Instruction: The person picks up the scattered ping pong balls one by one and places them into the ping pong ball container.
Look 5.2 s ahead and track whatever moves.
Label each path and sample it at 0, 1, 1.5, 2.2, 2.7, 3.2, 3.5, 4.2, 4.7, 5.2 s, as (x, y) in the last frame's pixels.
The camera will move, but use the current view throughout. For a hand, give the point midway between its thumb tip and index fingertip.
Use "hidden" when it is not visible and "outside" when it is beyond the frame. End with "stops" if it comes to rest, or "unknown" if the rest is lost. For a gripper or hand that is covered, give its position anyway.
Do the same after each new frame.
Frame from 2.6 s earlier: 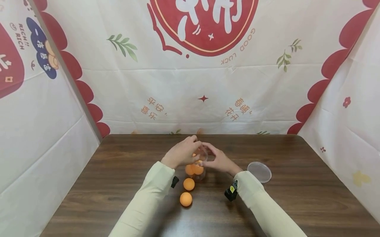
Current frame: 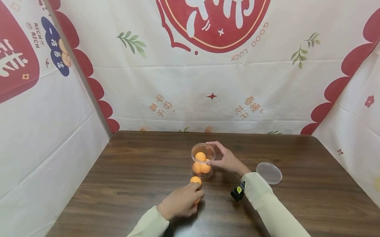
orange ping pong ball: (197, 201) (202, 167) (205, 151) (205, 150) (205, 151) (205, 151) (205, 152) (208, 156) stops
left hand: (203, 203) (211, 165) (215, 153) (216, 152) (216, 152) (215, 152) (215, 152) (214, 152) (205, 153) (200, 161)

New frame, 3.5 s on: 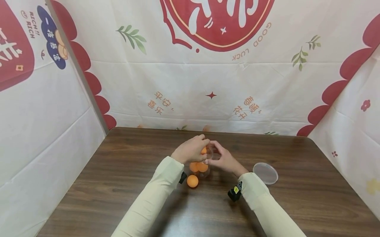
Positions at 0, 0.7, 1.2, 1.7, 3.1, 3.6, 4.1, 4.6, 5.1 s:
orange ping pong ball: (192, 181) (192, 181) (192, 181) (192, 181) (194, 184) (191, 187) (190, 181) (189, 172) (191, 164)
left hand: (214, 151) (212, 151) (203, 152) (198, 160) (201, 186) (199, 189) (197, 184) (198, 174) (201, 166)

